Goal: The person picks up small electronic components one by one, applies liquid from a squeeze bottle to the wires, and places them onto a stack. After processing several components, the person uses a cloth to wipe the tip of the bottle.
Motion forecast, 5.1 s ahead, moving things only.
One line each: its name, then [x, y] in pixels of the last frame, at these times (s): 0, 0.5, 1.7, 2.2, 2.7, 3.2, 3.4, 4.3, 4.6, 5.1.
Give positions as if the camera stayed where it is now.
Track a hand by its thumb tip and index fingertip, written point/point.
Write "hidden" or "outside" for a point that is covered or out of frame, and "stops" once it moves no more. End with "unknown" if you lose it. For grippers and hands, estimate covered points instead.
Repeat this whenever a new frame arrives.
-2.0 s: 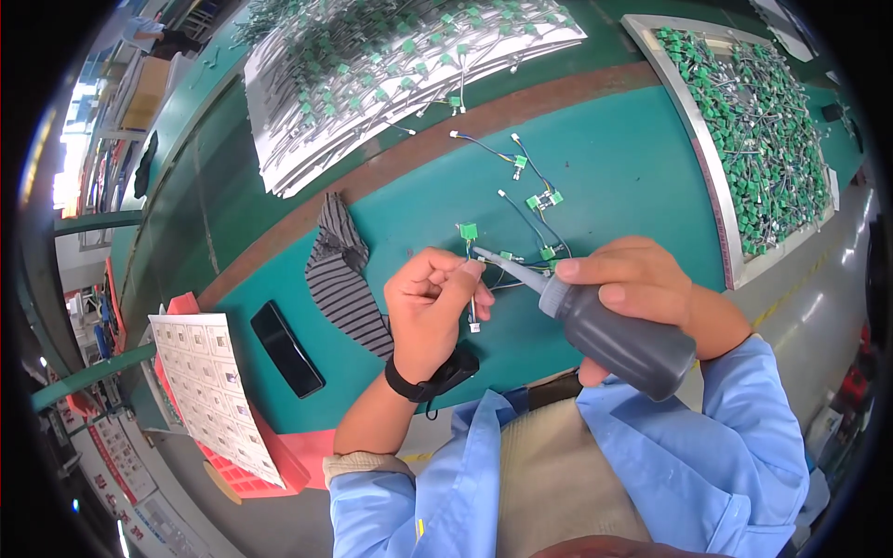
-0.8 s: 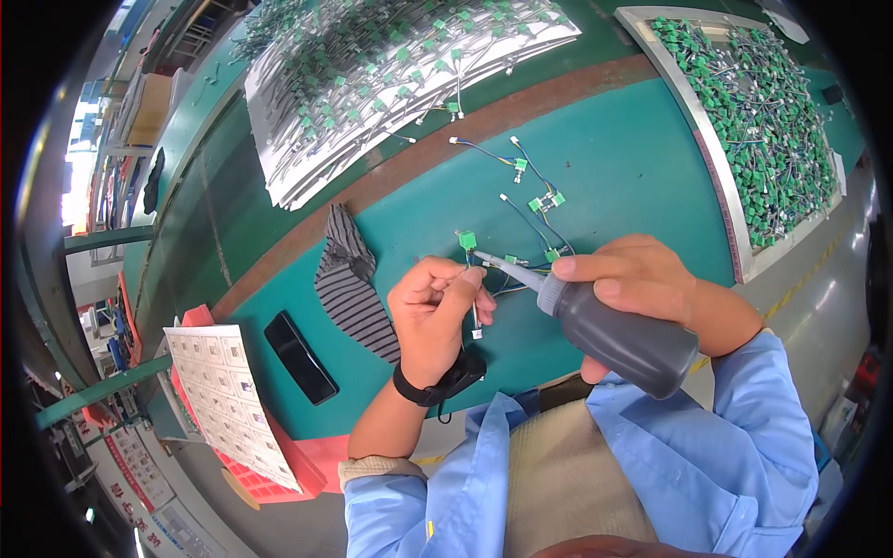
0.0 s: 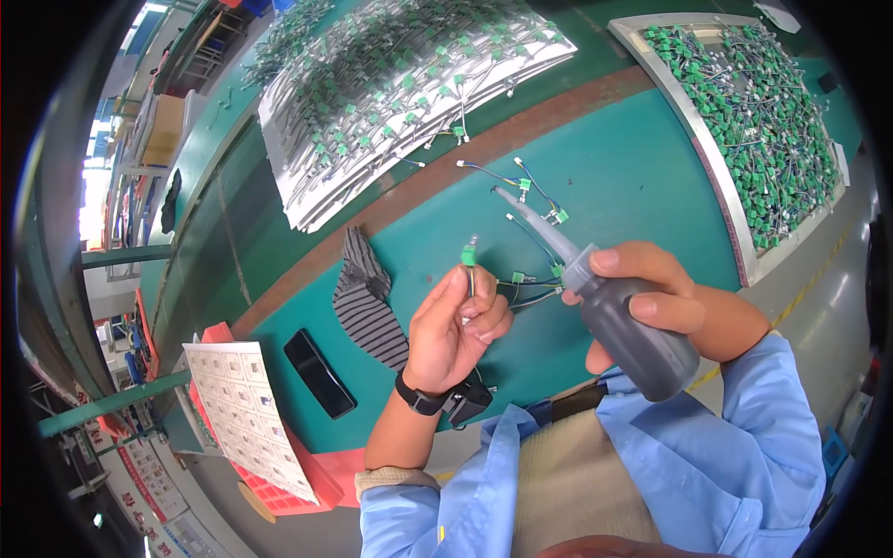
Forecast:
dark squeeze bottle with nozzle: [625, 324] [603, 351] [599, 344] [594, 343] [601, 350] [604, 347] [611, 335] [624, 309] [616, 325] [600, 333]
gray striped cloth: [364, 303] [364, 303] [364, 303] [364, 303] [364, 303] [364, 303] [364, 303] [433, 264] [451, 251] [449, 261]
small green wired component: [469, 259] [465, 247] [472, 251] [473, 253] [368, 195] [309, 166] hidden hidden hidden hidden
left hand: [464, 274]/[479, 293] [464, 278]/[474, 282] [471, 282]/[480, 283] [470, 284]/[480, 286] [280, 216]/[288, 206] [294, 183]/[294, 175] [276, 202]/[276, 196] [450, 278]/[418, 226] [468, 290]/[421, 220] [447, 299]/[420, 229]
right hand: [584, 363]/[635, 308] [577, 393]/[594, 331] [565, 374]/[583, 315] [561, 375]/[577, 315] [568, 380]/[588, 323] [570, 383]/[594, 325] [577, 374]/[600, 308] [612, 365]/[628, 278] [587, 377]/[606, 289] [568, 381]/[583, 306]

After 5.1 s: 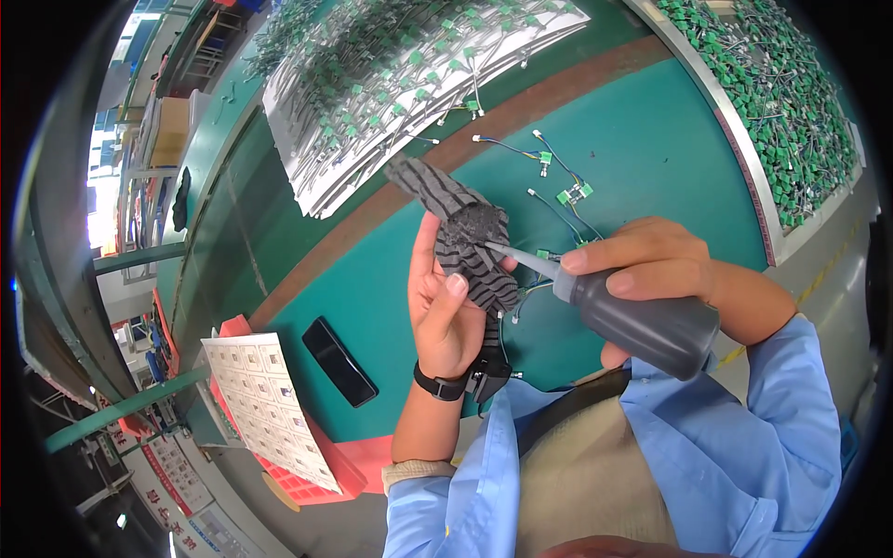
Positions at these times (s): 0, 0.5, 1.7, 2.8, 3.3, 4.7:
dark squeeze bottle with nozzle: [635, 315] [623, 311] [560, 247] [582, 139] [578, 155] [552, 209]
gray striped cloth: [470, 240] [456, 240] [419, 239] [367, 271] stops
small green wired component: [506, 371] [506, 371] [506, 371] [506, 371] [469, 326] [568, 275]
left hand: [470, 281]/[438, 208] [421, 269]/[437, 221] [428, 255]/[396, 220] [487, 343]/[474, 315] [453, 323]/[449, 313] [538, 277]/[555, 286]
right hand: [600, 366]/[618, 286] [593, 354]/[611, 290] [606, 303]/[586, 208] [615, 166]/[566, 111] [616, 181]/[565, 123] [565, 250]/[551, 158]

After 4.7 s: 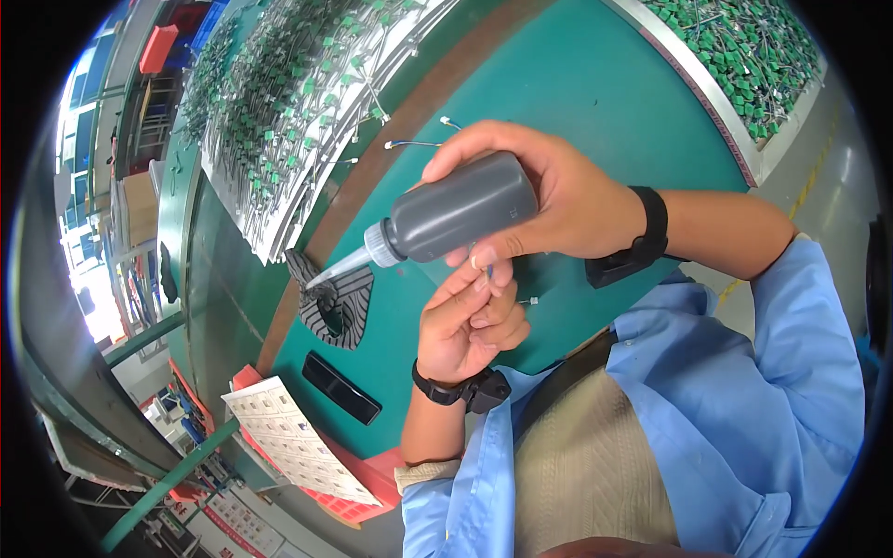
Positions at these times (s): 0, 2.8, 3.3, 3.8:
dark squeeze bottle with nozzle: [449, 212] [547, 326] stops
small green wired component: [490, 273] hidden [417, 261] [415, 262]
right hand: [478, 250]/[433, 158] [542, 370]/[523, 298] [556, 379]/[520, 298] [554, 377]/[522, 298]

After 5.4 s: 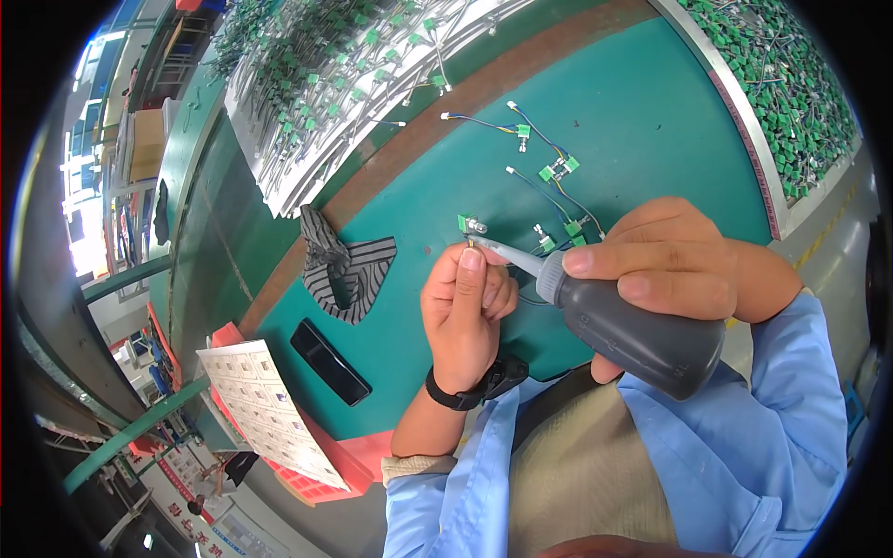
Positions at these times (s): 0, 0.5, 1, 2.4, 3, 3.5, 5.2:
dark squeeze bottle with nozzle: [631, 325] [629, 325] [632, 325] [636, 295] [697, 218] [678, 191] [647, 331]
small green wired component: [467, 226] [466, 227] hidden [277, 134] hidden hidden hidden
small green wired component: [578, 240] [578, 240] [578, 240] hidden [561, 245] [526, 219] [469, 235]
right hand: [598, 375]/[635, 286] [598, 374]/[632, 285] [596, 370]/[637, 282] [601, 342]/[648, 261] [687, 274]/[735, 163] [674, 229]/[704, 155] [621, 388]/[654, 300]

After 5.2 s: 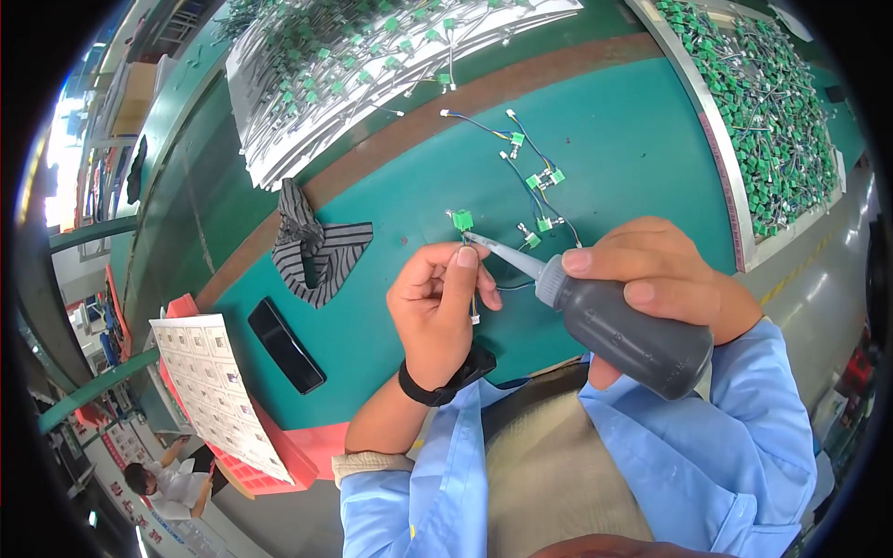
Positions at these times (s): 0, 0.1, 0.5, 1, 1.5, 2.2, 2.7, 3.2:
dark squeeze bottle with nozzle: [625, 326] [626, 327] [626, 329] [632, 326] [685, 234] [645, 322] [619, 332] [622, 332]
small green wired component: [462, 222] [463, 222] [463, 223] [466, 222] [483, 163] [457, 204] [461, 219] [463, 220]
left hand: [465, 253]/[477, 258] [465, 252]/[477, 258] [464, 253]/[478, 257] [467, 254]/[485, 251] [488, 198]/[506, 194] [459, 234]/[495, 244] [463, 250]/[494, 255] [463, 252]/[498, 256]
right hand: [593, 385]/[639, 292] [593, 384]/[643, 292] [592, 386]/[643, 295] [603, 383]/[652, 291] [700, 290]/[710, 182] [610, 375]/[671, 283] [590, 387]/[632, 304] [594, 385]/[637, 302]

